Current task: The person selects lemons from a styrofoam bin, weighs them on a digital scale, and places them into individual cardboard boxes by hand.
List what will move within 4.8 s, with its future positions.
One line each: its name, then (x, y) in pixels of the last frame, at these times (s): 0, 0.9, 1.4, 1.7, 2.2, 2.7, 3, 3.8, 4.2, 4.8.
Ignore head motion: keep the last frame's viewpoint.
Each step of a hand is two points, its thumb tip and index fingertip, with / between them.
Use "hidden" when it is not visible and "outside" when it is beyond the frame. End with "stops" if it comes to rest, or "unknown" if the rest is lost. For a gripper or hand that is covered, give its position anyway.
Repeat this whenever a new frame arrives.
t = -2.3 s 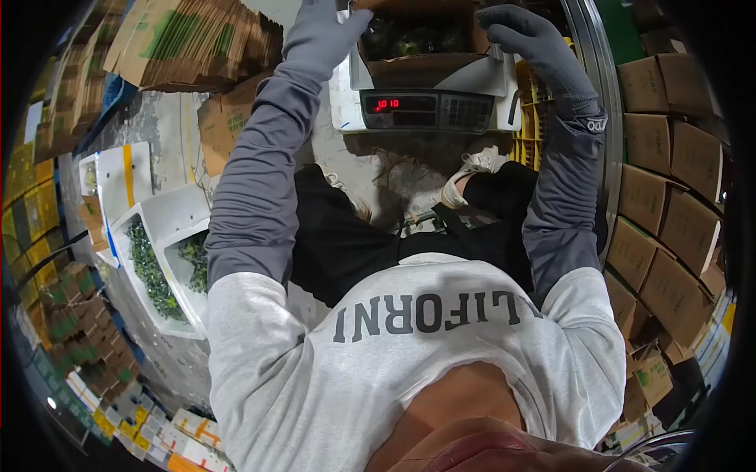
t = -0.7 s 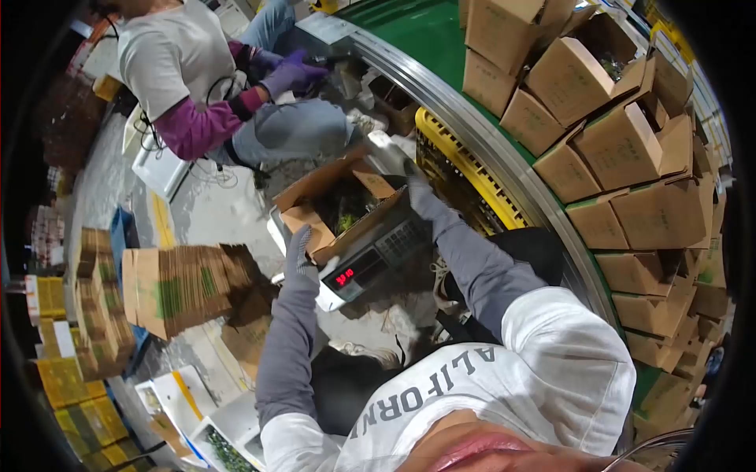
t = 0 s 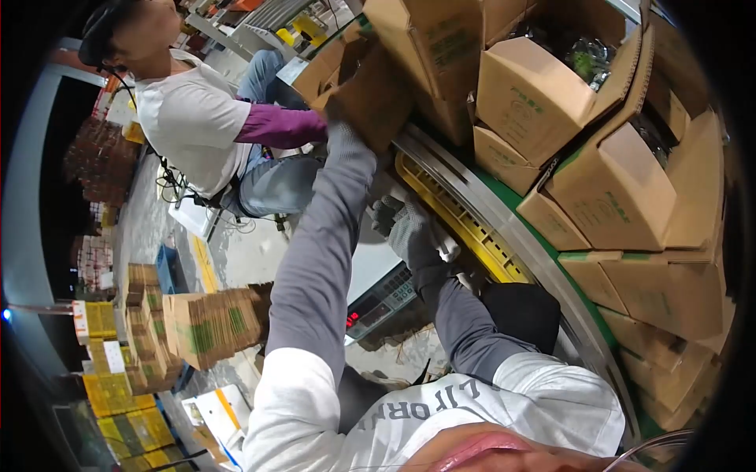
brown cardboard lemon box: hidden (281, 366) (262, 378) (240, 391) (271, 351) (281, 338) (283, 328) (321, 329) (296, 315) (274, 369)
left hand: (348, 80)/(362, 79) (286, 366)/(281, 366) (270, 383)/(270, 384) (250, 385)/(251, 377) (277, 282)/(290, 270) (260, 271)/(232, 259) (282, 295)/(276, 277) (294, 264)/(282, 249) (269, 296)/(261, 275) (318, 466)/outside
right hand: (414, 194)/(389, 198) (327, 349)/(326, 350) (291, 371)/(297, 361) (295, 385)/(266, 377) (277, 320)/(289, 294) (289, 304)/(295, 292) (285, 260)/(294, 252) (267, 287)/(264, 269) (303, 291)/(302, 268) (271, 326)/(252, 284)

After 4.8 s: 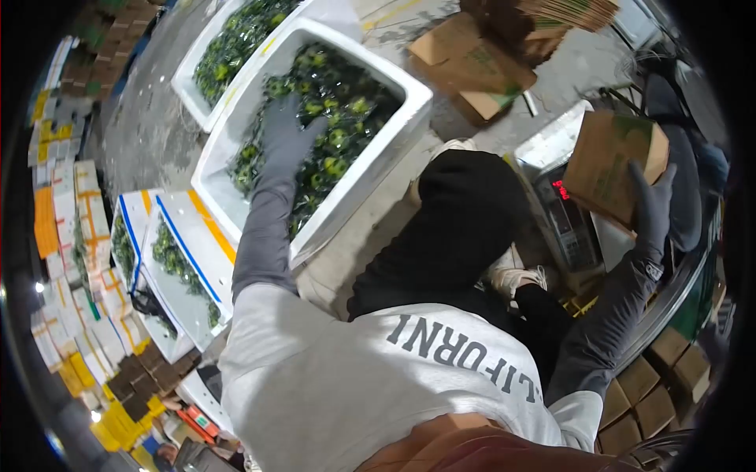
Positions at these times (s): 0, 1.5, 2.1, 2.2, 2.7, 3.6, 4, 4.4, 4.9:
brown cardboard lemon box: (614, 165) (291, 116) (265, 143) (274, 144) (325, 65) (271, 139) (305, 107) (310, 113) (312, 116)
left hand: (325, 121)/(294, 93) (256, 134)/(276, 130) (226, 172)/(240, 155) (224, 168)/(234, 150) (335, 131)/(328, 112) (237, 160)/(246, 157) (244, 129)/(241, 120) (270, 124)/(261, 128) (260, 117)/(276, 130)
right hand: (635, 163)/(666, 161) (313, 85)/(314, 92) (289, 106)/(290, 109) (297, 93)/(296, 103) (337, 23)/(345, 20) (276, 99)/(282, 107) (311, 66)/(317, 73) (305, 81)/(324, 67) (312, 78)/(322, 72)

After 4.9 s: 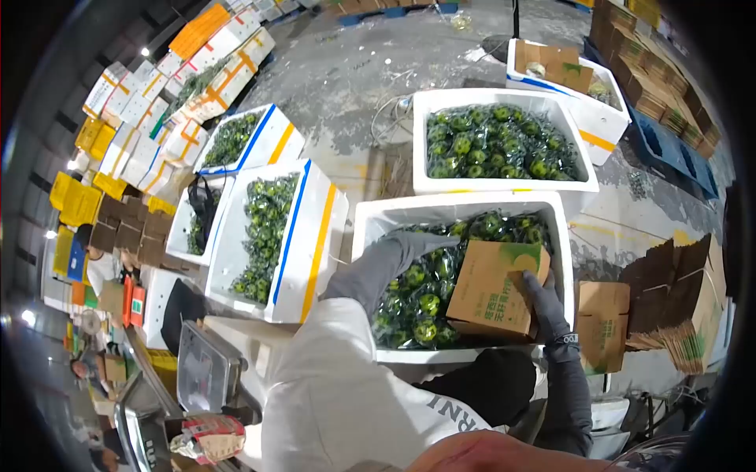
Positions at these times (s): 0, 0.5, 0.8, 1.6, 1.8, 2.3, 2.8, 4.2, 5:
brown cardboard lemon box: (499, 289) (517, 282) (536, 282) (529, 281) (524, 284) (582, 300) (612, 383) (560, 429) (555, 431)
left hand: (463, 236)/(454, 249) (489, 261)/(491, 247) (513, 268)/(529, 239) (487, 299)/(498, 287) (511, 284)/(507, 260) (457, 326)/(464, 281) (468, 292)/(473, 263) (529, 324)/(531, 277) (522, 318)/(522, 308)
right hand: (530, 272)/(533, 264) (556, 287)/(540, 276) (564, 295)/(554, 281) (560, 296)/(547, 282) (557, 295)/(547, 283) (574, 312)/(559, 298) (604, 372)/(598, 353) (565, 446)/(570, 430) (556, 459)/(563, 443)

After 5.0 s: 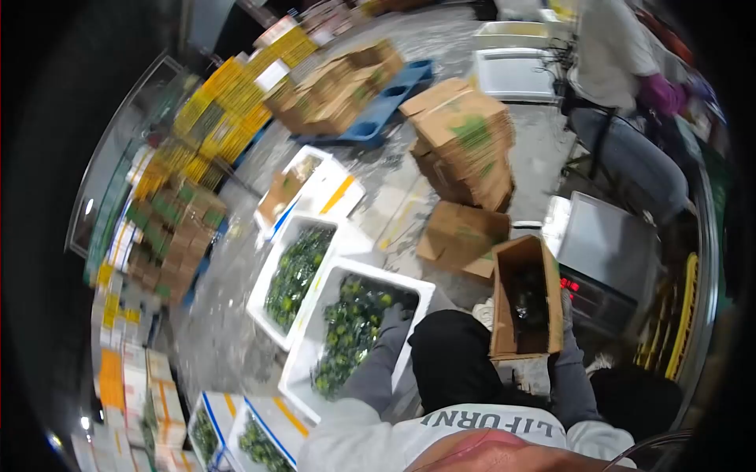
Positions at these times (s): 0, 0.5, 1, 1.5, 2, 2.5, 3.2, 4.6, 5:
brown cardboard lemon box: (526, 297) (536, 290) (584, 274) (615, 238) (596, 241) (591, 242) (597, 241) (616, 236) (601, 237)
handful of wrapped green lemons: (396, 304) (410, 277) (590, 269) hidden hidden hidden hidden hidden hidden
left hand: (410, 315)/(404, 312) (403, 282)/(394, 266) (557, 308)/(567, 266) (585, 225)/(586, 204) (525, 242)/(518, 197) (410, 320)/(387, 312) (414, 339)/(415, 326) (570, 208)/(564, 196) (576, 227)/(574, 205)
right hand: (561, 293)/(546, 285) (573, 286)/(551, 282) (609, 289)/(593, 276) (592, 273)/(582, 273) (625, 220)/(626, 215) (623, 212)/(626, 211) (630, 214)/(633, 209) (647, 206)/(643, 203) (606, 237)/(614, 231)

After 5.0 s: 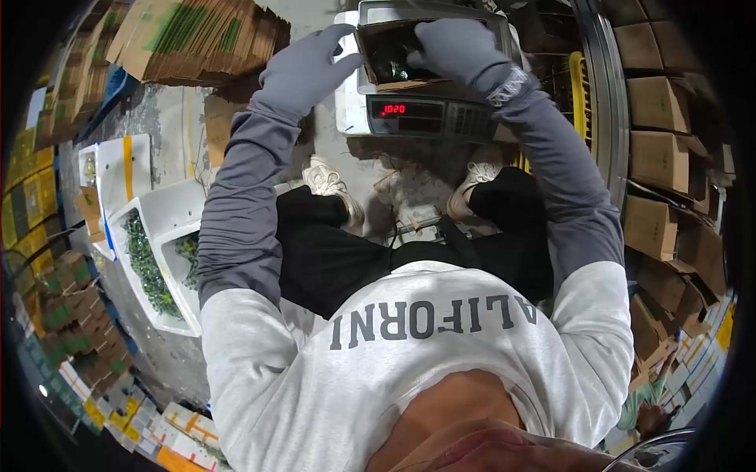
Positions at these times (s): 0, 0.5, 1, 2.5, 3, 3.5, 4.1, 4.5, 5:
brown cardboard lemon box: (408, 55) (419, 50) (416, 47) (651, 293) hidden hidden hidden hidden hidden
brown cardboard lemon box: (222, 124) (222, 124) (222, 124) (222, 124) (251, 118) (243, 117) (313, 67) (435, 74) (460, 53)
left hand: (356, 59)/(345, 28) (374, 54)/(347, 24) (371, 46)/(373, 34) (648, 263)/(637, 227) (262, 109)/(260, 108) (212, 140)/(210, 147) (303, 13)/(322, 14) (398, 22)/(390, 8) (397, 15)/outside
right hand: (417, 51)/(431, 38) (400, 62)/(403, 57) (453, 48)/(451, 47) (656, 331)/(664, 329) (344, 131)/(352, 100) (270, 130)/(279, 121) (337, 90)/(340, 28) (434, 33)/(445, 16) outside

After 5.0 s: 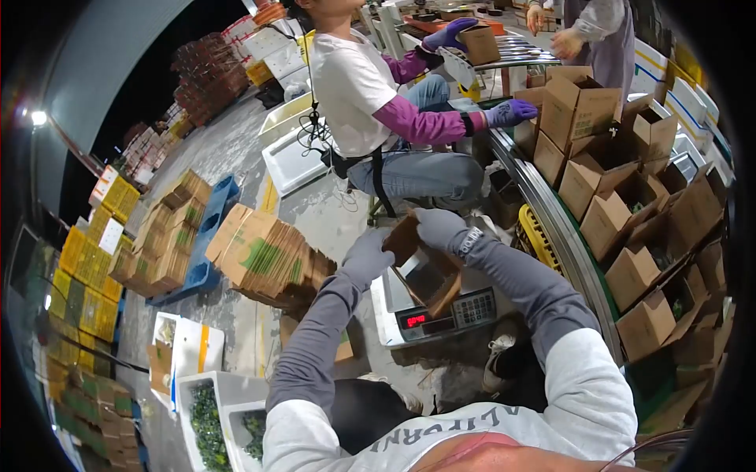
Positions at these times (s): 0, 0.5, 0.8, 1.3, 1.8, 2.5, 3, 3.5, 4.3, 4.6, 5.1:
brown cardboard lemon box: (423, 265) (428, 268) (434, 281) (409, 278) (305, 320) (278, 465) (280, 456) (280, 457) (261, 441) (263, 380) (324, 343)
left hand: (388, 254)/(386, 239) (405, 252)/(398, 241) (418, 239)/(400, 228) (349, 260)/(344, 249) (284, 443)/(267, 441) outside (287, 471)/(285, 463) outside (253, 461)/(247, 458) outside (311, 471)/(293, 468)
right hand: (421, 228)/(420, 226) (404, 241)/(397, 234) (415, 236)/(413, 216) (400, 281)/(421, 237) (312, 300)/(317, 282) (261, 454)/(264, 441) (265, 441)/(271, 437) (268, 441)/(274, 437) (257, 420)/(260, 423) (280, 363)/(269, 377) (346, 332)/(329, 340)

